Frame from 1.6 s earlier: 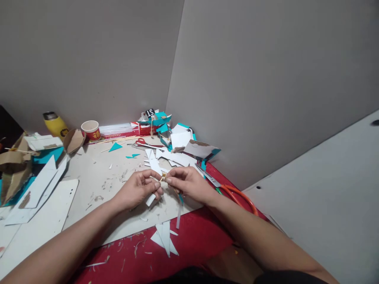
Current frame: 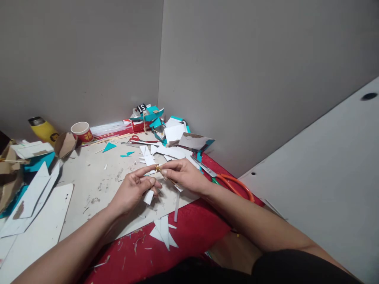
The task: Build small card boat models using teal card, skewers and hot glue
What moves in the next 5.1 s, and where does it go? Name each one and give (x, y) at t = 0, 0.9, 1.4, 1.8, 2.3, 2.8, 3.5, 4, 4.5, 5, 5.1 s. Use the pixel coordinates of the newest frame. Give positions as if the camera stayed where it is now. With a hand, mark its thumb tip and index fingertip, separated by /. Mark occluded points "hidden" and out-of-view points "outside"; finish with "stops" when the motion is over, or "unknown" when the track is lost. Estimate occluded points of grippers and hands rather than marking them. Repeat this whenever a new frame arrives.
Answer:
skewer oars with card blades: (155, 180) (157, 188) (155, 188) (151, 187) (151, 194) (150, 184) (139, 179) (135, 177) (133, 178) (141, 176) (141, 175)
left hand: (158, 179)/(159, 166) (161, 180)/(157, 172) (160, 179)/(153, 175) (159, 180)/(154, 181) (164, 187)/(159, 195) (153, 173)/(148, 176) (144, 169)/(138, 175) (141, 167)/(136, 172) (141, 168)/(136, 172) (147, 171)/(143, 177) (146, 170)/(142, 176)
right hand: (160, 173)/(157, 175) (155, 176)/(155, 176) (157, 176)/(155, 180) (158, 178)/(155, 181) (159, 180)/(163, 184) (159, 172)/(162, 181) (141, 167)/(146, 169) (144, 166)/(145, 170) (148, 178)/(142, 172) (140, 174)/(144, 172) (140, 173)/(143, 172)

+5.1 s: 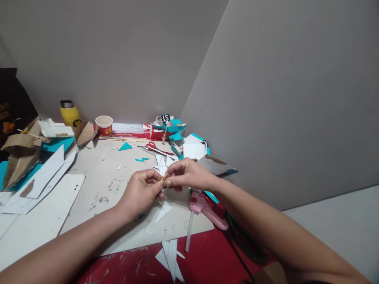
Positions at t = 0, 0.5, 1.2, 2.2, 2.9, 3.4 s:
skewer oars with card blades: (163, 185) (160, 186) (160, 183) (154, 176) (154, 181) (149, 169)
left hand: (170, 182)/(165, 187) (167, 179)/(162, 180) (167, 181)/(162, 181) (161, 169)/(157, 170) (164, 177)/(159, 177) (157, 158)/(152, 159)
right hand: (165, 184)/(164, 183) (169, 181)/(169, 185) (168, 178)/(164, 181) (159, 175)/(155, 163) (161, 173)/(161, 171) (148, 174)/(150, 161)

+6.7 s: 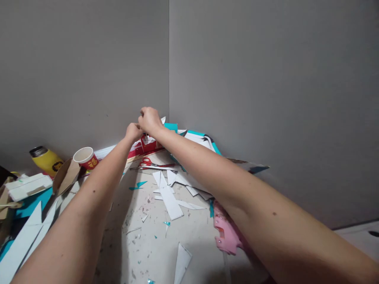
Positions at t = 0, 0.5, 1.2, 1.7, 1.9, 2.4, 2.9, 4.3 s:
brown cardboard boat with canopy: (5, 211) (5, 211) (5, 211) (5, 211) (5, 211) outside outside (84, 182)
small brown cardboard hull: (66, 176) (66, 176) (66, 176) (66, 176) (66, 176) (66, 176) (66, 176) (57, 177)
left hand: (147, 126)/(144, 126) (136, 121)/(134, 122) outside outside outside outside outside (45, 187)/(44, 183)
right hand: (142, 119)/(139, 118) (146, 131)/(141, 134) outside outside outside outside outside outside

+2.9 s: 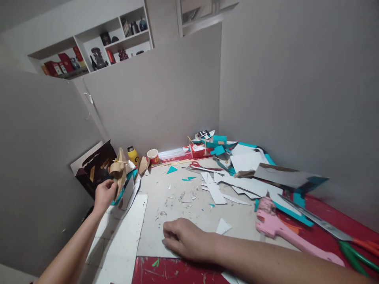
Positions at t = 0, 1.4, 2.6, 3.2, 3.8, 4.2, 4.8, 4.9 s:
brown cardboard boat with canopy: (120, 171) (165, 163) stops
teal card sheet with white back: (127, 181) (127, 181) (127, 181) (125, 183) (115, 184) (127, 174) (157, 170) (151, 171)
left hand: (117, 182)/(117, 185) (137, 165)/(136, 163) (124, 174)/(121, 176) (121, 188)/(112, 184) (110, 185)/(109, 187) (110, 200)/(113, 190) (128, 190)/(126, 178) (143, 189)/(145, 179)
right hand: (168, 242)/(170, 245) (168, 242)/(170, 244) (168, 242)/(173, 244) (168, 242)/(173, 244) (168, 241)/(173, 243) (166, 205)/(167, 222) (172, 176)/(170, 175) (168, 176)/(168, 177)

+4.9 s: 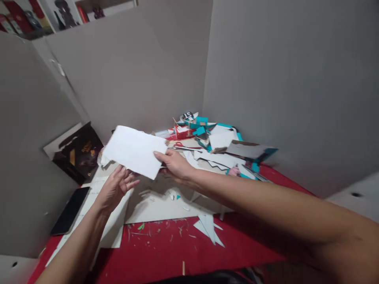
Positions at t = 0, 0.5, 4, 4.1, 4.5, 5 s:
teal card sheet with white back: (135, 151) (133, 161) hidden hidden hidden (136, 163)
large orange and green scissors: (240, 164) (240, 164) (280, 187) (279, 185) (280, 188) (319, 198)
left hand: (126, 166)/(128, 159) (135, 170)/(132, 162) unknown
right hand: (151, 153)/(151, 154) (235, 171)/(239, 179) (306, 197)/(297, 193) (310, 203)/(298, 198) (318, 219)/(305, 204) (359, 233)/(366, 232)

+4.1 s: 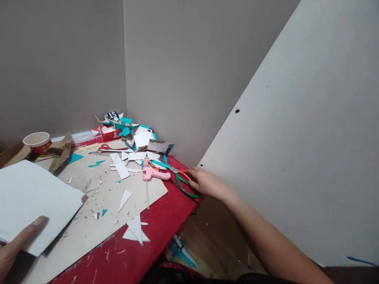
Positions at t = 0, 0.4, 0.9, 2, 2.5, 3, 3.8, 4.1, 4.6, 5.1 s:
large orange and green scissors: (178, 173) (178, 174) (192, 176) (16, 249) outside outside outside outside outside outside
bunch of white card triangles: (136, 230) (136, 230) (136, 230) (133, 230) outside outside hidden hidden hidden hidden
right hand: (190, 180)/(186, 178) (194, 188)/(189, 180) (206, 190)/(207, 188) outside/(129, 237) outside outside outside (69, 203)/(79, 181) (48, 226)/(61, 197) unknown

